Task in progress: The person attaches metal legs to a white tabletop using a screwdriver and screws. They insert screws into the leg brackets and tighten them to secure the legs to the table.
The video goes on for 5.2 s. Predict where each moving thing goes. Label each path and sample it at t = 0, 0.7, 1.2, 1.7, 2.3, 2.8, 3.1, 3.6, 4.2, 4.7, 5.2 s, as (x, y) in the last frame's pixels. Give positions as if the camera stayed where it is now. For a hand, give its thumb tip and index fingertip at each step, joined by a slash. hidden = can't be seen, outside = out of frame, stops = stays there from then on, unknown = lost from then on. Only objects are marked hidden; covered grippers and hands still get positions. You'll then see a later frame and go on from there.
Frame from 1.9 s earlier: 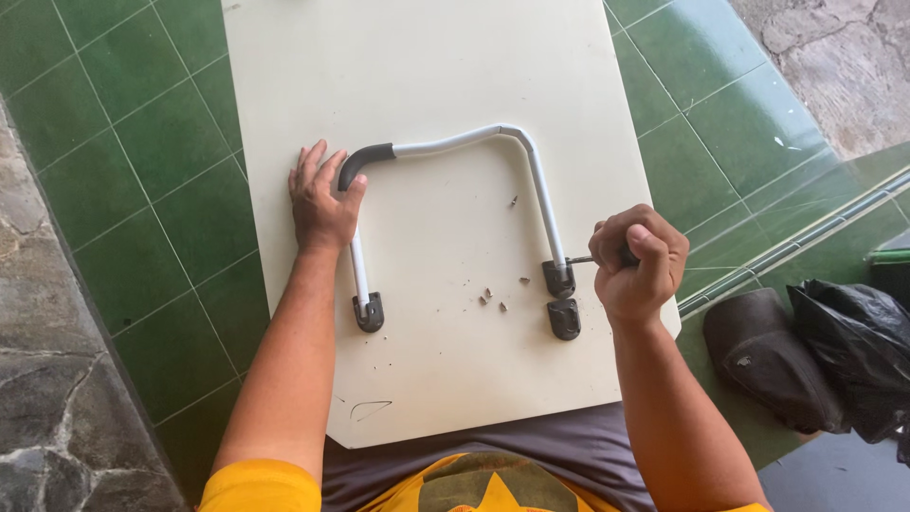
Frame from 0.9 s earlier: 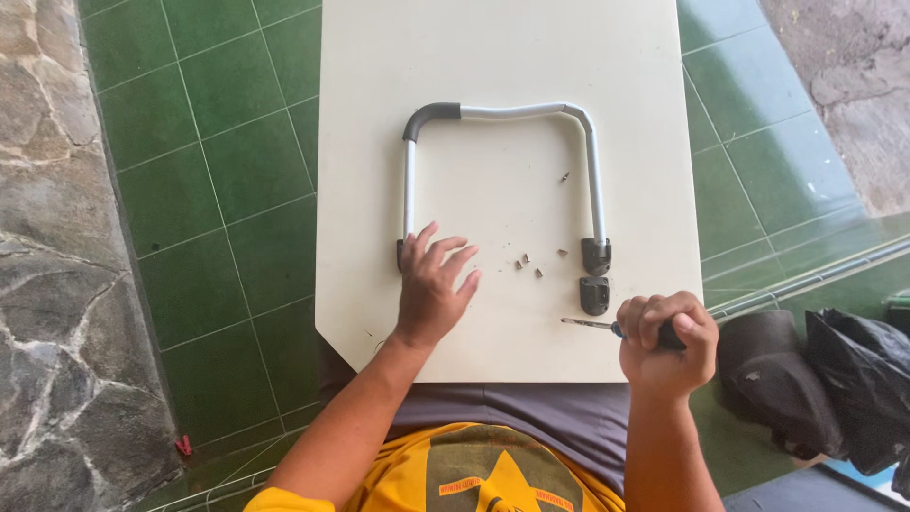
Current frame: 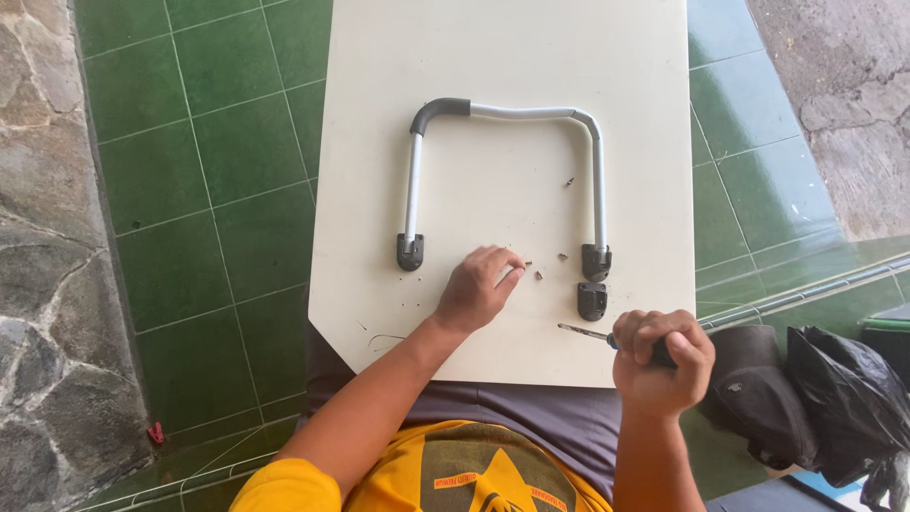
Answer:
blue-handled screwdriver: (619, 341) (616, 358) (598, 355) (575, 351) (402, 220) (377, 205) (373, 204) (376, 207) (369, 204) (384, 199) (398, 212)
small metal screw: hidden (508, 341) (504, 339) (495, 329) (398, 227) (399, 227) (399, 227) hidden hidden hidden hidden
left hand: (523, 270)/(518, 266) (500, 342)/(511, 337) (501, 342)/(508, 341) (494, 333)/(497, 329) (396, 232)/(395, 223) (395, 233)/(394, 222) (397, 232)/(395, 222) (395, 229)/(392, 221) (400, 231)/(395, 220) (396, 229)/(393, 223) (404, 232)/(396, 225)
right hand: (676, 339)/(645, 340) (727, 369)/(680, 374) (692, 364)/(650, 366) (656, 370)/(620, 367) (416, 204)/(407, 214) (367, 190)/(359, 203) (363, 187)/(355, 201) (366, 188)/(357, 205) (353, 180)/(346, 199) (354, 204)/(364, 194) (374, 206)/(409, 199)

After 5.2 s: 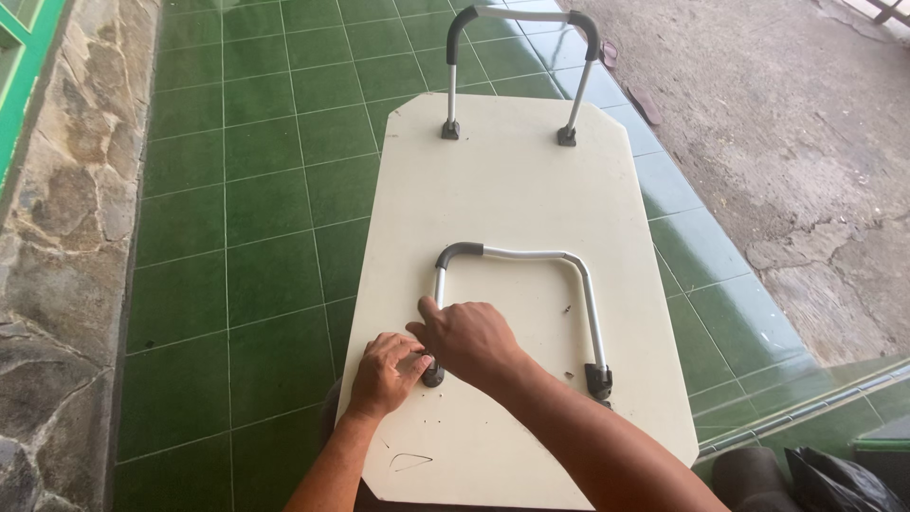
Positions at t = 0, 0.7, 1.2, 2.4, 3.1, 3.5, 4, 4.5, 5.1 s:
right hand: (416, 334)/(444, 329) (408, 350)/(429, 333) (414, 338)/(434, 326) (421, 345)/(435, 334) (414, 342)/(445, 336) (419, 348)/(434, 338) (423, 349)/(435, 335) (412, 346)/(420, 319) (422, 345)/(431, 334)

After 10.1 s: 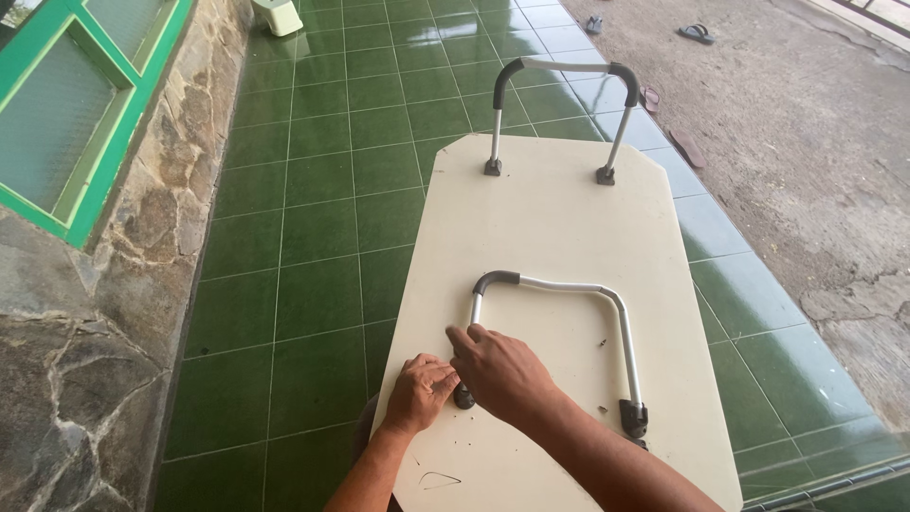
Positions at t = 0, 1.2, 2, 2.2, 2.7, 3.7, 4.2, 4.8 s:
right hand: (463, 373)/(467, 366) (450, 367)/(464, 360) (451, 369)/(464, 357) (453, 359)/(470, 354) (427, 344)/(430, 357) (444, 330)/(432, 340) (448, 322)/(440, 335) (450, 325)/(440, 337)

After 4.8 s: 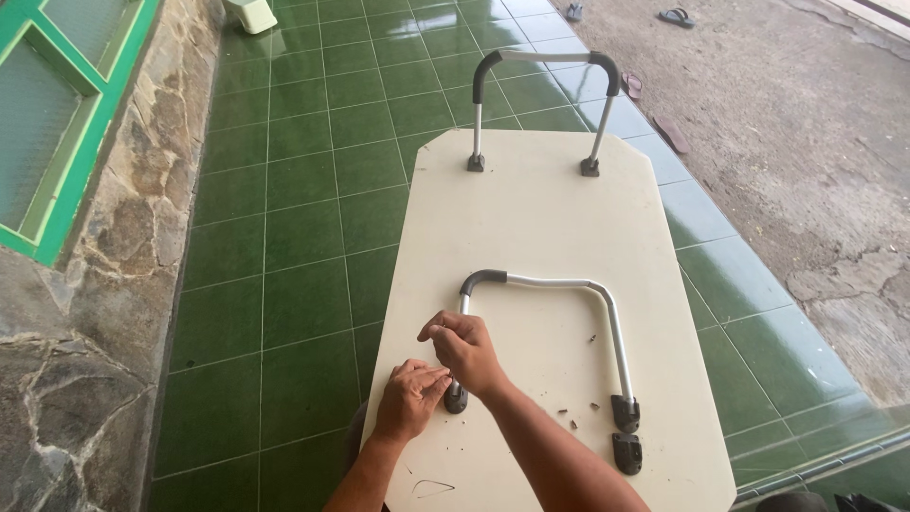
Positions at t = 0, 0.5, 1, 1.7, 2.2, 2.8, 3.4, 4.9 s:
blue-handled screwdriver: (454, 356) (452, 352) (506, 365) (529, 386) (528, 383) (533, 388) (575, 384) (705, 467)
left hand: (450, 382)/(448, 373) (448, 376)/(447, 372) (420, 378)/(433, 346) (420, 374)/(432, 348) (440, 378)/(439, 351) (440, 384)/(424, 344) (442, 384)/(425, 341) (555, 413)/(553, 409)
right hand: (435, 328)/(425, 341) (434, 322)/(426, 335) (522, 335)/(518, 353) (544, 359)/(537, 374) (543, 354)/(533, 366) (544, 354)/(535, 365) (586, 354)/(577, 366) (763, 467)/(743, 464)

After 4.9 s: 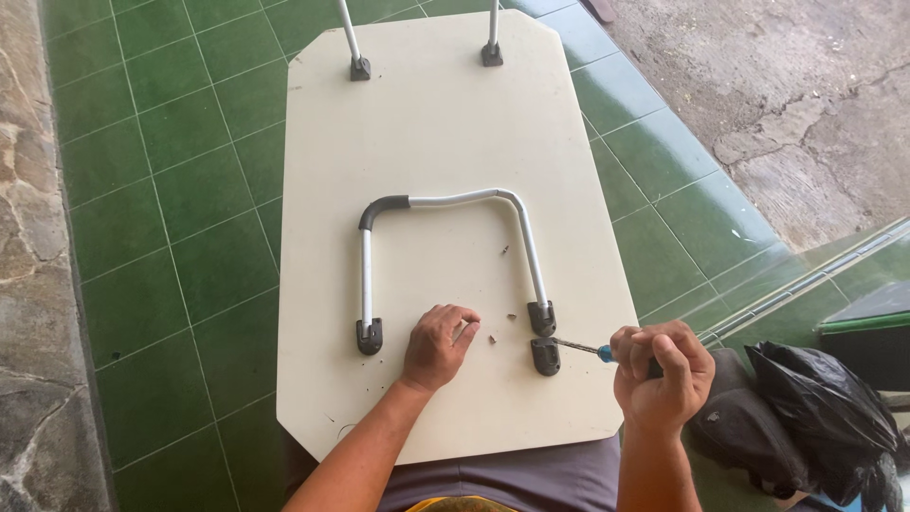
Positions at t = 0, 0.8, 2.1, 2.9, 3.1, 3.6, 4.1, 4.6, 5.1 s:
blue-handled screwdriver: (609, 353) (563, 353) (519, 347) (576, 325) (563, 320) (556, 319) (553, 324) (560, 328) (569, 318)
small metal screw: (478, 323) (477, 347) (462, 337) (541, 332) (541, 332) hidden hidden hidden hidden
left hand: (477, 325)/(474, 322) (476, 352)/(479, 346) (458, 334)/(470, 338) (540, 328)/(544, 328) (541, 326)/(542, 326) (531, 332)/(539, 331) (526, 328)/(531, 323) (552, 343)/(545, 322) (549, 334)/(549, 321)
right hand: (661, 341)/(642, 342) (642, 333)/(617, 338) (578, 335)/(561, 336) (606, 322)/(589, 302) (576, 319)/(557, 307) (554, 327)/(534, 316) (552, 335)/(535, 323) (548, 322)/(546, 301) (561, 308)/(588, 303)

